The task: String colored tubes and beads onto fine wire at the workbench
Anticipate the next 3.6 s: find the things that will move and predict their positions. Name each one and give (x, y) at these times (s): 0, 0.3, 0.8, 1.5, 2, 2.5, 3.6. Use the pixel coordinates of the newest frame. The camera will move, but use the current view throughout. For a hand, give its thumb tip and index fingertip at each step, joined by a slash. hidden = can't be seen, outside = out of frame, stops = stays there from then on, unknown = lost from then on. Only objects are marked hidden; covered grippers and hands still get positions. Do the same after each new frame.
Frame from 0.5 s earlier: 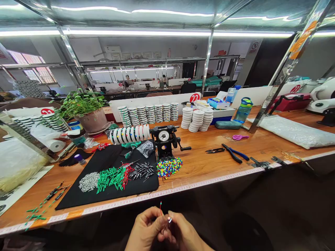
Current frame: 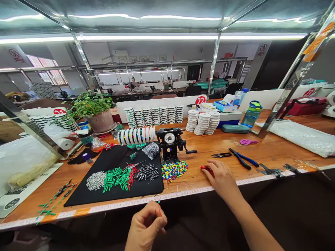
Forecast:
fine wire with small red and green tubes: (160, 208) (161, 211) (163, 218) (167, 219) (170, 219) (169, 218) (158, 214)
left hand: (167, 215)/(164, 225) (166, 213)/(164, 220) (162, 219)/(165, 224) (167, 241)/(165, 244) (168, 226)/(169, 228) (168, 220)/(170, 220) (157, 216)/(159, 219)
right hand: (203, 167)/(204, 169) (167, 225)/(167, 224) (171, 220)/(164, 218) (172, 239)/(162, 239) (178, 213)/(172, 220) (171, 218)/(172, 223) (156, 216)/(162, 220)

